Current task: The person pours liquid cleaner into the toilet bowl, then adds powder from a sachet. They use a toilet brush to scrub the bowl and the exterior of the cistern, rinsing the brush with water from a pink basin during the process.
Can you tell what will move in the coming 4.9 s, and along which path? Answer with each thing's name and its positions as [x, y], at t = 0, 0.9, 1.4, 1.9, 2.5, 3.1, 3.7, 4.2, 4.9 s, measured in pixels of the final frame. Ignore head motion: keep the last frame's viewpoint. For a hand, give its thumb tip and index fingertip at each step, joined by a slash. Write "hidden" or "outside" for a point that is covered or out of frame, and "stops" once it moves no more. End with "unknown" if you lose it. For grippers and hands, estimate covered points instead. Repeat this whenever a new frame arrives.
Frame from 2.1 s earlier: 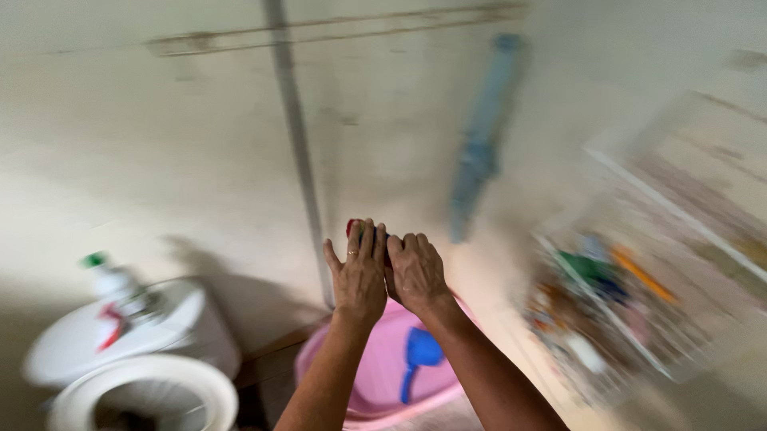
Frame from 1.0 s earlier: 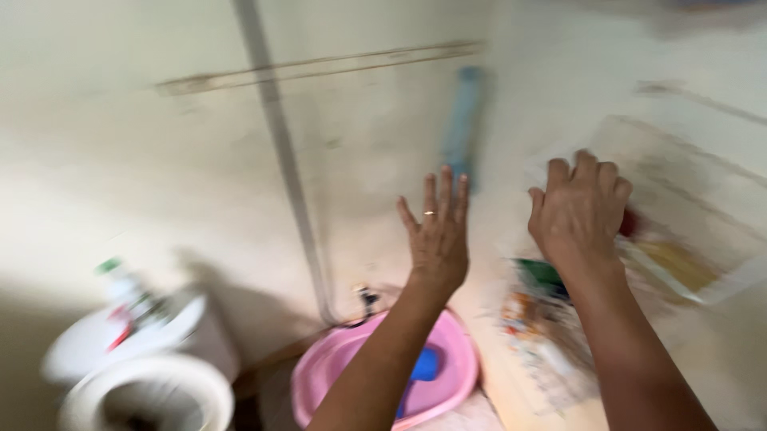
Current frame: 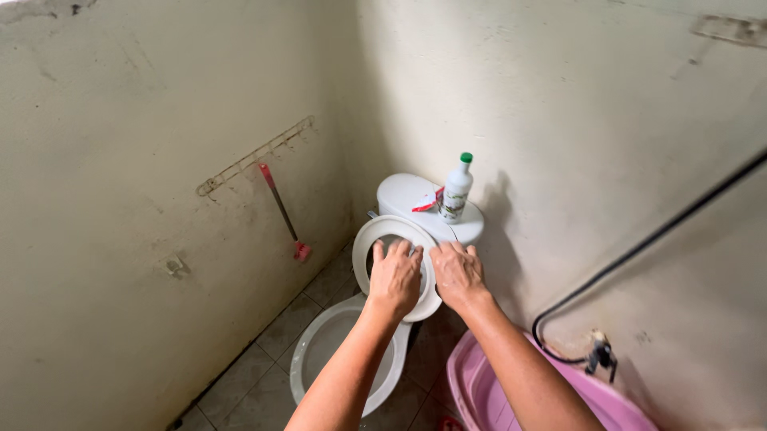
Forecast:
white plastic cleaner bottle: [455, 193] [455, 187] [462, 184] [476, 172] [440, 194] [367, 246] [366, 279] [375, 292] [385, 284]
green bottle cap: [466, 157] [464, 153] [466, 155] [479, 130] [418, 160] [328, 223] [311, 282] [318, 290] [324, 278]
red and white powder sachet: [429, 202] [429, 202] [433, 179] [428, 201] stops
left hand: [414, 271]/[421, 242] [434, 223]/[437, 201] [426, 215]/[426, 192] [449, 244]/[454, 224] [410, 182]/[404, 156] [333, 232]/[333, 217] [338, 279]/[332, 250] [339, 287]/[339, 271] [343, 278]/[334, 274]
right hand: [438, 263]/[438, 267] [451, 216]/[470, 187] [449, 200]/[468, 175] [467, 187]/[475, 163] [432, 220]/[428, 188] [366, 270]/[357, 226] [371, 298]/[358, 254] [379, 315]/[367, 273] [389, 309]/[378, 264]

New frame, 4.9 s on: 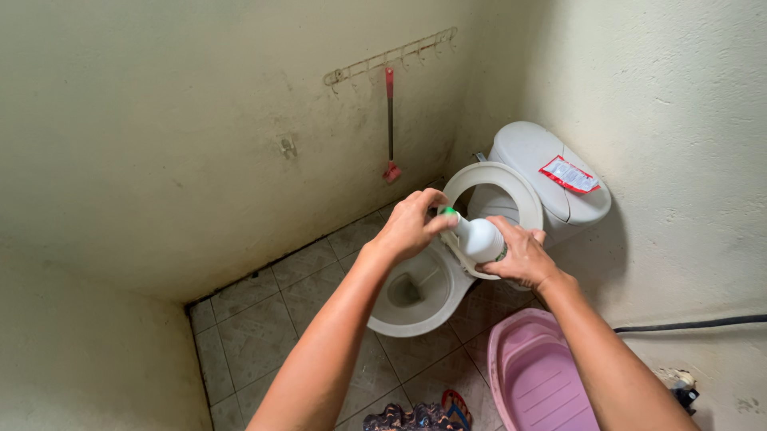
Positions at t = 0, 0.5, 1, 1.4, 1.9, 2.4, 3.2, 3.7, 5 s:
white plastic cleaner bottle: [491, 245] [503, 243] [508, 243] [511, 246] [552, 256] [552, 241] [525, 277] [482, 310] [423, 252]
green bottle cap: [449, 213] [458, 219] [466, 225] [445, 212] [409, 258] [415, 262] [417, 261] [347, 274] [296, 276]
left hand: [452, 221]/[441, 214] [459, 208]/[443, 217] [461, 233]/[474, 212] [453, 214]/[439, 214] [413, 269]/[409, 250] [418, 272]/[415, 253] [422, 272]/[416, 252] [355, 284]/[346, 264] [303, 284]/[293, 267]
right hand: [478, 272]/[484, 222] [490, 265]/[499, 220] [495, 265]/[504, 219] [497, 273]/[508, 223] [538, 279]/[540, 241] [544, 248]/[544, 225] [516, 300]/[525, 258] [477, 331]/[475, 296] [416, 267]/[416, 238]

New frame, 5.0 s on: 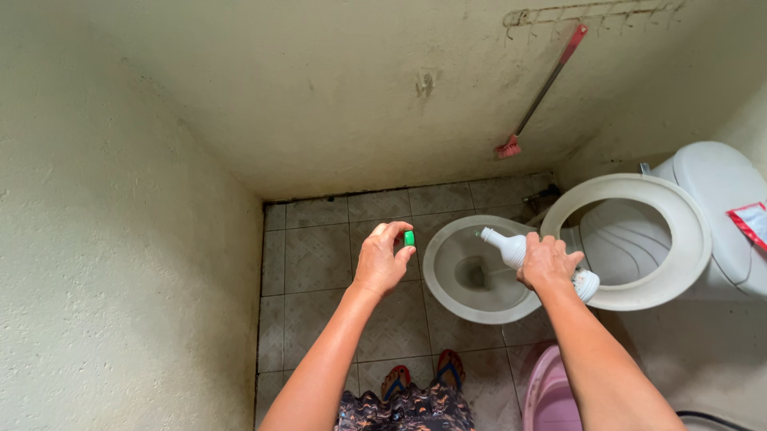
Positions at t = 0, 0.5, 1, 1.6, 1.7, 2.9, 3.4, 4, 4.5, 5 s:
white plastic cleaner bottle: [537, 261] [550, 247] [598, 247] [536, 246] [533, 249] [588, 361] [535, 315] [603, 339] [661, 348] [696, 325]
green bottle cap: [409, 238] [433, 231] [442, 227] [422, 234] [420, 235] [464, 276] [446, 266] [466, 264] [501, 266] [514, 262]
left hand: [413, 249]/[409, 228] [437, 241]/[433, 221] [445, 238]/[441, 218] [426, 245]/[422, 225] [425, 247]/[420, 227] [465, 288]/[468, 267] [446, 277]/[447, 256] [466, 275]/[467, 255] [501, 278]/[503, 256] [513, 272]/[516, 251]
right hand: [523, 274]/[534, 243] [539, 258]/[547, 231] [584, 256]/[594, 228] [526, 256]/[531, 229] [521, 260]/[526, 232] [571, 364]/[586, 336] [519, 333]/[534, 301] [583, 348]/[597, 315] [637, 355]/[660, 325] [672, 329]/[697, 303]

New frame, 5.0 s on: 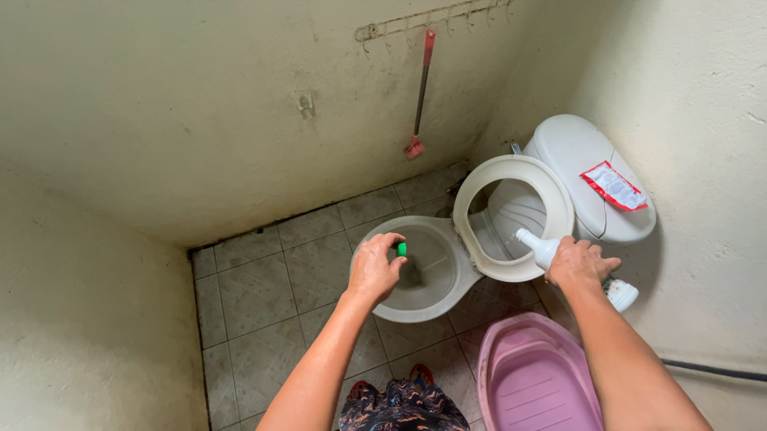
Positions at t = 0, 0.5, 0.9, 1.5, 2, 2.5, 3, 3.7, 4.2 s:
white plastic cleaner bottle: [573, 266] [549, 227] [548, 204] [563, 199] [601, 198] [642, 222] [665, 260] [623, 281] [583, 241]
green bottle cap: [401, 249] [409, 238] [454, 206] [495, 165] [506, 166] [528, 187] [547, 213] [524, 226] [481, 209]
left hand: [403, 259]/[401, 239] [411, 248]/[408, 229] [455, 216]/[455, 198] [489, 175]/[497, 159] [495, 174]/[508, 162] [518, 194]/[531, 180] [538, 221]/[553, 208] [517, 236]/[529, 219] [476, 218]/[485, 201]
right hand: [555, 274]/[571, 247] [534, 239]/[549, 210] [527, 220]/[548, 189] [547, 211]/[567, 184] [578, 208]/[606, 174] [617, 231]/[640, 201] [645, 262]/[654, 237] [608, 279]/[610, 258] [571, 238]/[577, 218]

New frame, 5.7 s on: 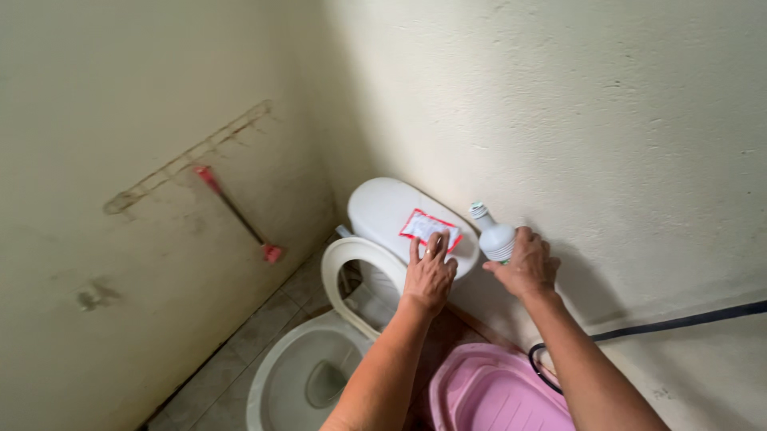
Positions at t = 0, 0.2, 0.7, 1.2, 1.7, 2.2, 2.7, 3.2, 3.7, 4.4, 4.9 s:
white plastic cleaner bottle: [503, 248] [505, 247] [493, 236] [456, 204] [427, 172] [451, 173] [489, 215] [546, 232] [527, 200] [472, 201] [505, 219]
green bottle cap: hidden hidden hidden [337, 200] [317, 222] [344, 210] [384, 216] [406, 229] [389, 226] [375, 221] [413, 214]
red and white powder sachet: [429, 230] [429, 230] [428, 217] [337, 180] [311, 210] [340, 198] [387, 206] [412, 220] [393, 216] [377, 209] [416, 203]
left hand: [451, 270]/[448, 266] [454, 272]/[451, 264] [423, 238]/[421, 236] [338, 209]/[333, 192] [311, 234]/[307, 218] [343, 220]/[337, 207] [381, 224]/[379, 209] [395, 237]/[400, 223] [385, 235]/[383, 220] [374, 230]/[368, 213] [412, 223]/[408, 208]
right hand: [485, 266]/[520, 234] [487, 266]/[520, 232] [477, 258]/[507, 225] [446, 208]/[442, 193] [415, 182]/[405, 162] [437, 177]/[434, 158] [479, 220]/[475, 202] [525, 234]/[524, 213] [501, 209]/[500, 179] [456, 209]/[451, 187] [493, 232]/[499, 207]

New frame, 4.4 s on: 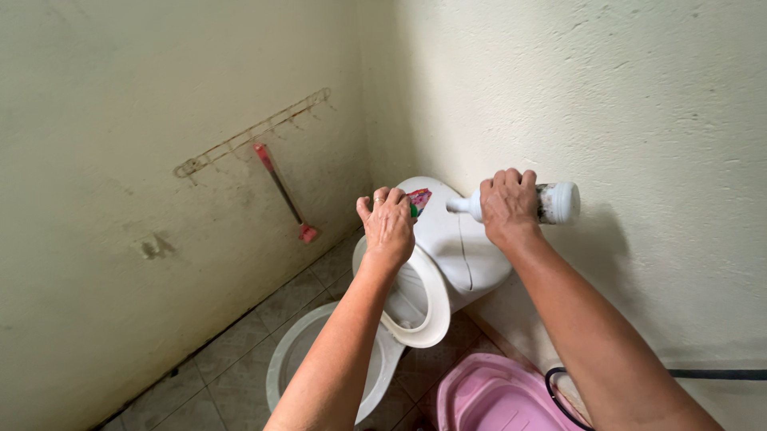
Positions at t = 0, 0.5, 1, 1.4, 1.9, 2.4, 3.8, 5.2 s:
white plastic cleaner bottle: [513, 205] [544, 228] [520, 242] [525, 255] [532, 271] [506, 239] [504, 286] hidden
green bottle cap: [413, 211] [451, 210] [457, 224] [466, 227] [466, 238] hidden [458, 230] hidden
red and white powder sachet: [418, 199] [455, 200] [463, 216] [469, 221] [464, 250] [464, 250] [464, 250] hidden
left hand: [412, 219]/[409, 202] [449, 219]/[447, 203] [454, 232]/[455, 214] [468, 238]/[464, 227] [469, 247]/[464, 240] [458, 210]/[444, 214] [464, 250]/[461, 222] unknown
right hand: [495, 210]/[494, 188] [529, 239]/[540, 215] [502, 261]/[539, 228] [505, 272]/[529, 237] [518, 289]/[534, 257] [502, 256]/[511, 219] [475, 303]/[513, 268] unknown

